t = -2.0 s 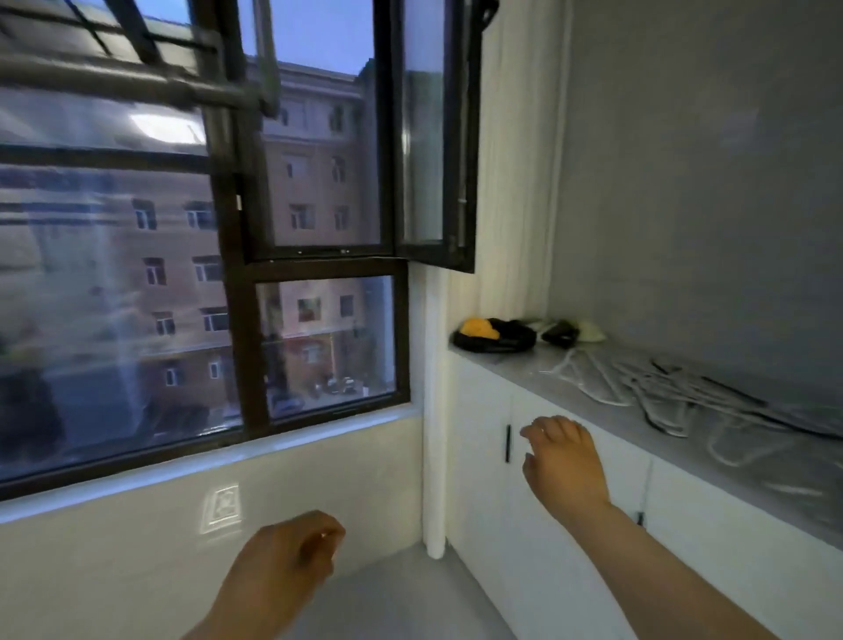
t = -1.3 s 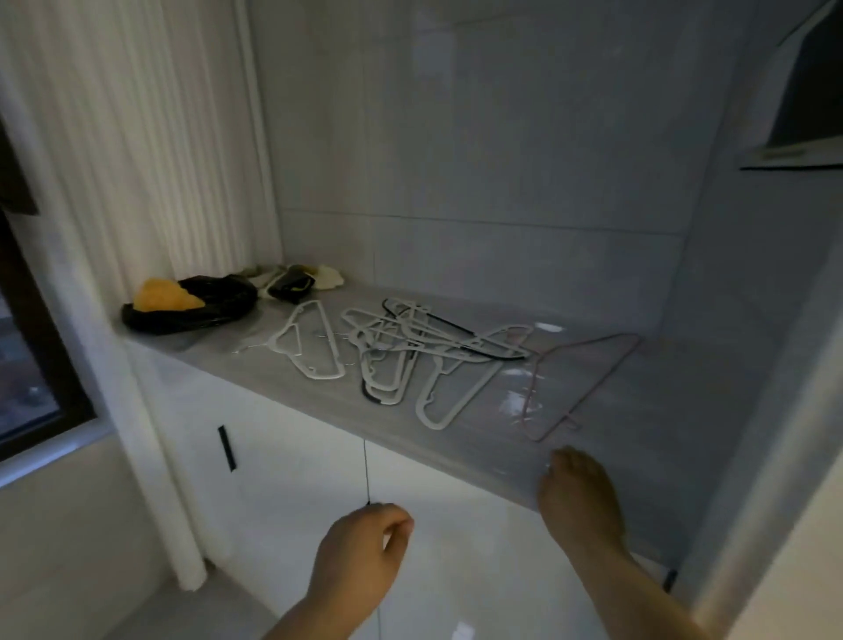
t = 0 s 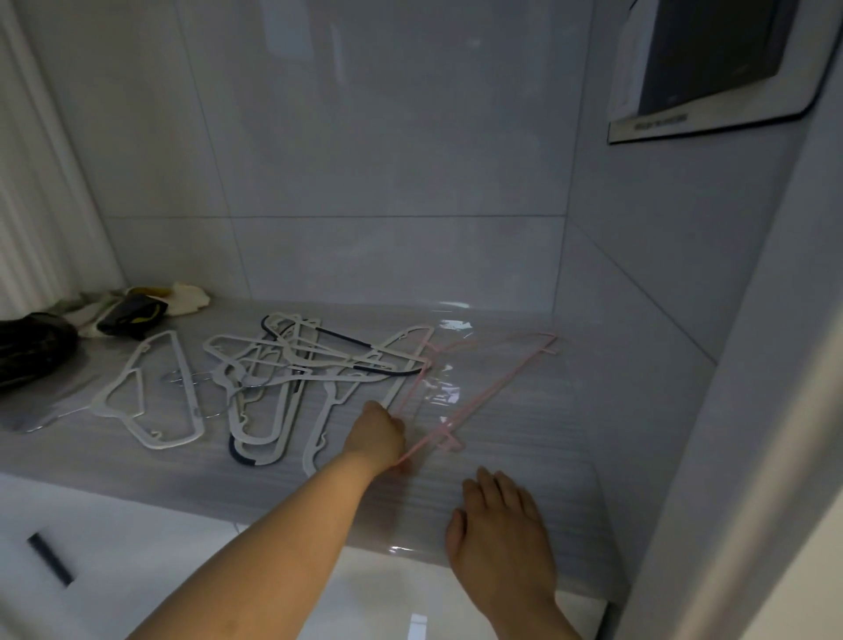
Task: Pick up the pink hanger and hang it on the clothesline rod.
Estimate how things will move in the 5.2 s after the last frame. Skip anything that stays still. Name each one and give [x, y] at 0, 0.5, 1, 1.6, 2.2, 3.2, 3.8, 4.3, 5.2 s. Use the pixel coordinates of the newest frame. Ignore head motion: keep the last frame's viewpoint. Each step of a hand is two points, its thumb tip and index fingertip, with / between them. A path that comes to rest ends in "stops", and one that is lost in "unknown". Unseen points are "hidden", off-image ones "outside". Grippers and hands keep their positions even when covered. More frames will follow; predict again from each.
pink wire hanger: [468, 392] [443, 355] [236, 424] hidden hidden hidden hidden hidden hidden
left hand: [391, 422]/[386, 422] [341, 402]/[348, 400] [6, 550]/[15, 568] unknown
right hand: [453, 523]/[464, 525] [453, 522]/[468, 526] [419, 542]/[432, 537] unknown

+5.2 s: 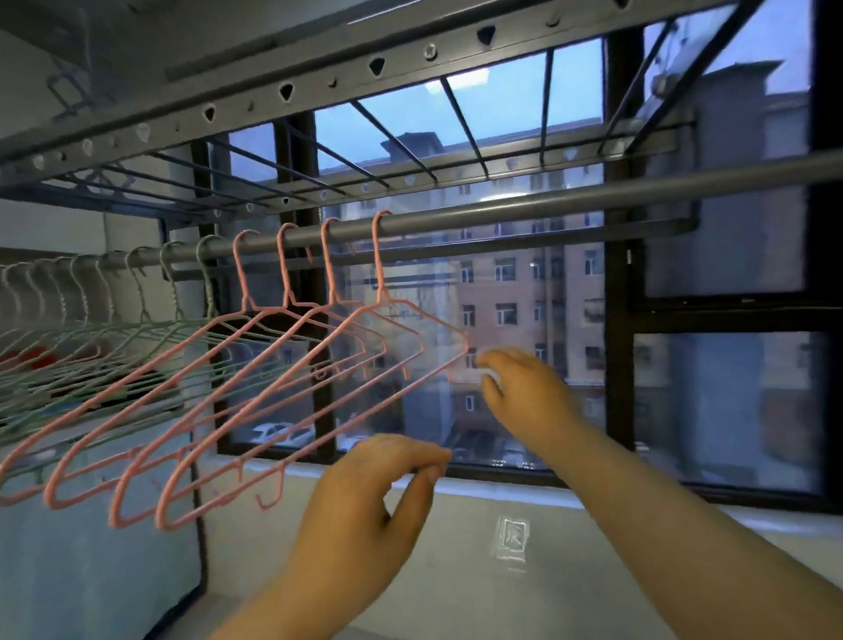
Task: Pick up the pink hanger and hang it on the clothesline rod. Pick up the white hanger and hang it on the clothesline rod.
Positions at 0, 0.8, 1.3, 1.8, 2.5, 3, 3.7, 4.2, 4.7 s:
left hand: [441, 471]/[461, 437] outside unknown
right hand: [487, 364]/[477, 353] outside unknown

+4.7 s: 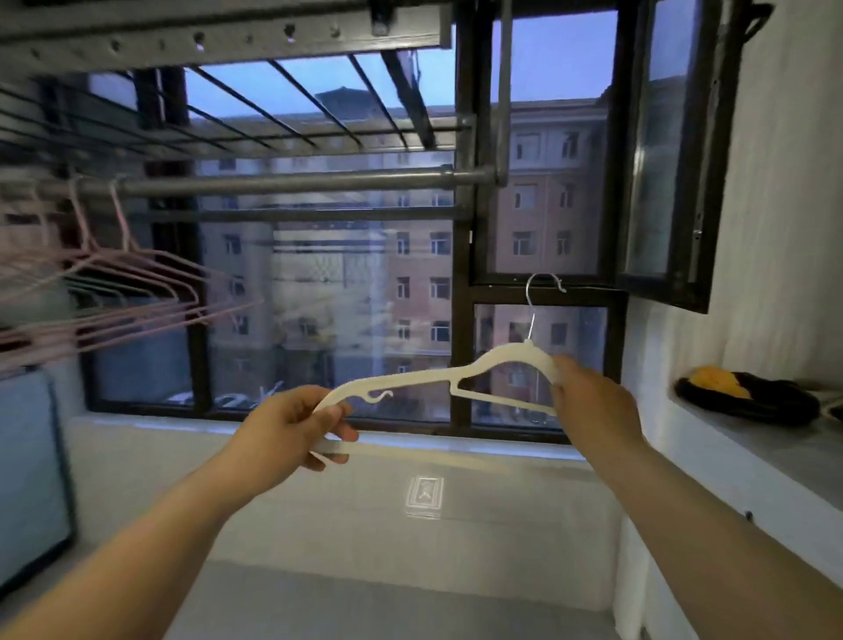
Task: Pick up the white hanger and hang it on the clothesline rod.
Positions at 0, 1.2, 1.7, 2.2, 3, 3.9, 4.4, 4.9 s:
white plastic hanger: [487, 402] [135, 285] [143, 296] [143, 294] [133, 291] stops
left hand: [341, 400]/[357, 414] [66, 270]/[79, 274] [89, 290]/[102, 293] [99, 275]/[101, 249] [427, 434]/[429, 441] outside outside outside
right hand: [550, 378]/[543, 358] [209, 239]/[209, 231] [212, 255]/[211, 252] [225, 259]/[230, 242] [560, 423]/[549, 423] outside outside outside

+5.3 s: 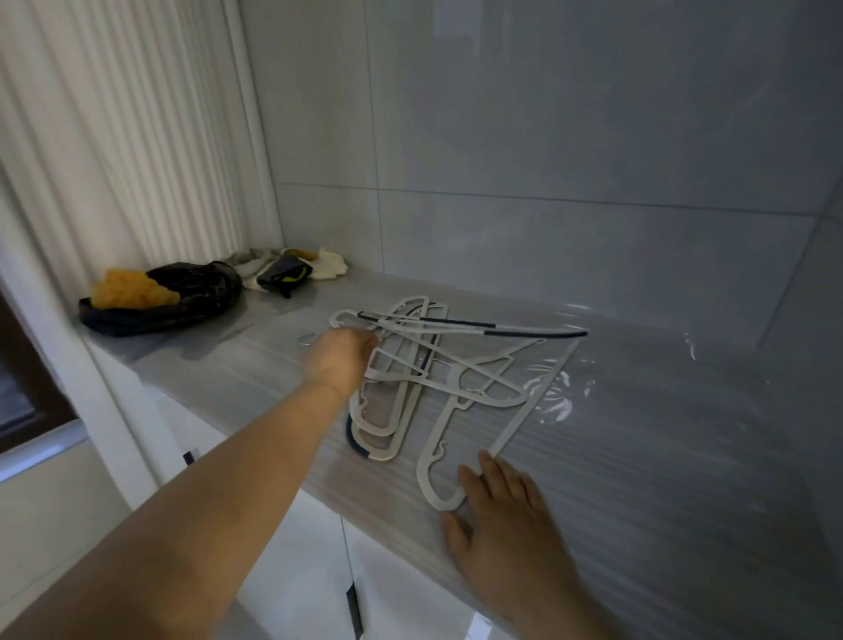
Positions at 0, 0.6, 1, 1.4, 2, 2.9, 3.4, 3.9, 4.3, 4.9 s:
white hanger with black grips: [461, 330] [286, 345] hidden hidden hidden hidden hidden hidden hidden hidden
left hand: [367, 332]/[367, 338] [76, 324]/[88, 321] unknown
right hand: [440, 522]/[455, 516] [443, 501]/[460, 436] [42, 460]/[54, 502] unknown

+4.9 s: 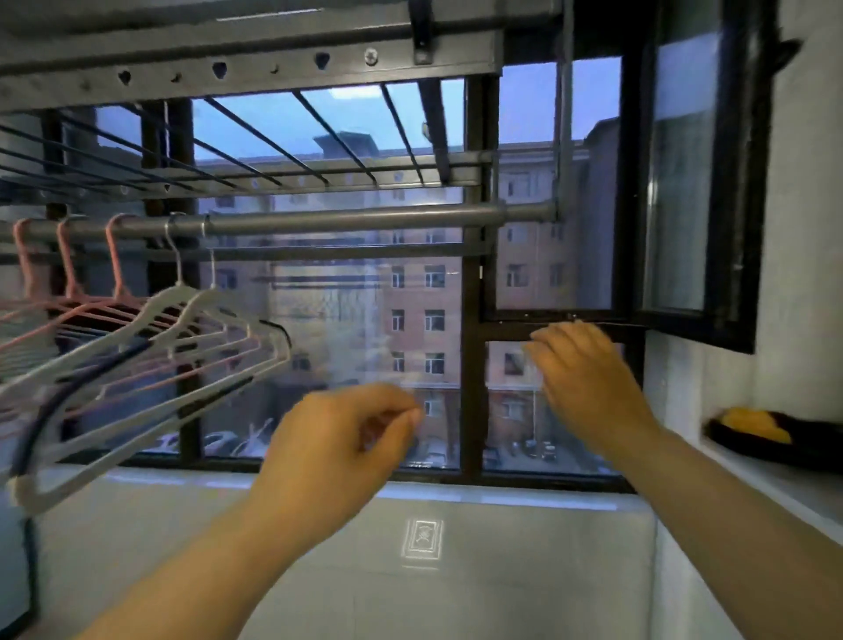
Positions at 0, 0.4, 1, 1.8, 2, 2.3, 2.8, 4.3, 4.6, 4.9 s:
white plastic hanger: outside outside outside outside outside outside outside [215, 351] [231, 350] [236, 357]
left hand: [431, 422]/[441, 430] [792, 593]/[807, 608] outside outside outside outside [837, 466]/[783, 479] [227, 276]/[221, 286] [228, 288]/[228, 298] [235, 300]/[233, 311]
right hand: [554, 409]/[534, 362] outside outside outside outside outside outside/[837, 441] [394, 229]/[378, 190] [409, 230]/[383, 187] [430, 265]/[394, 203]

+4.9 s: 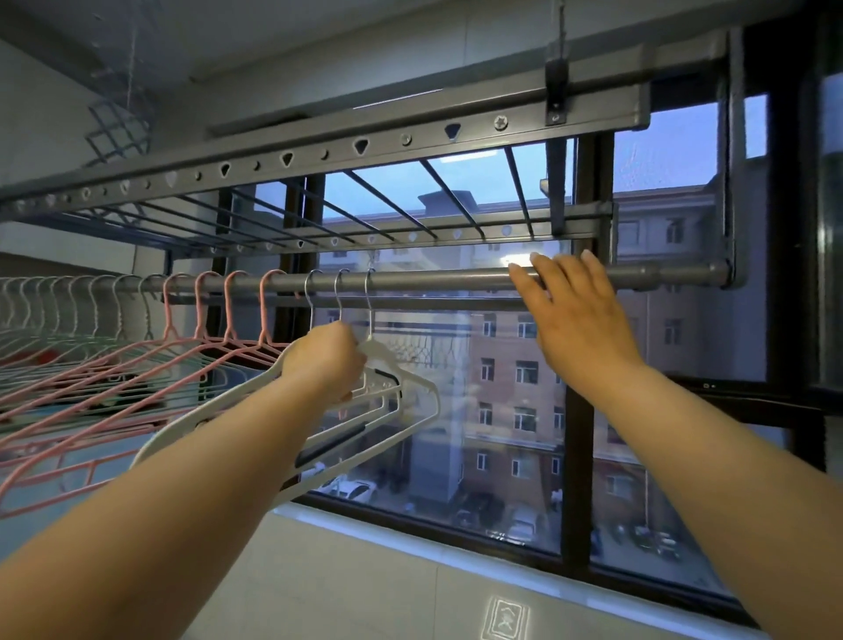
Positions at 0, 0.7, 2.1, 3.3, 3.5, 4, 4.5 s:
white plastic hanger: [356, 416] [320, 425] stops
white plastic hanger: hidden hidden hidden outside hidden outside [624, 580]
left hand: [356, 353]/[352, 363] [492, 382]/[497, 361] unknown
right hand: [558, 328]/[520, 262] [611, 418]/[585, 340] unknown

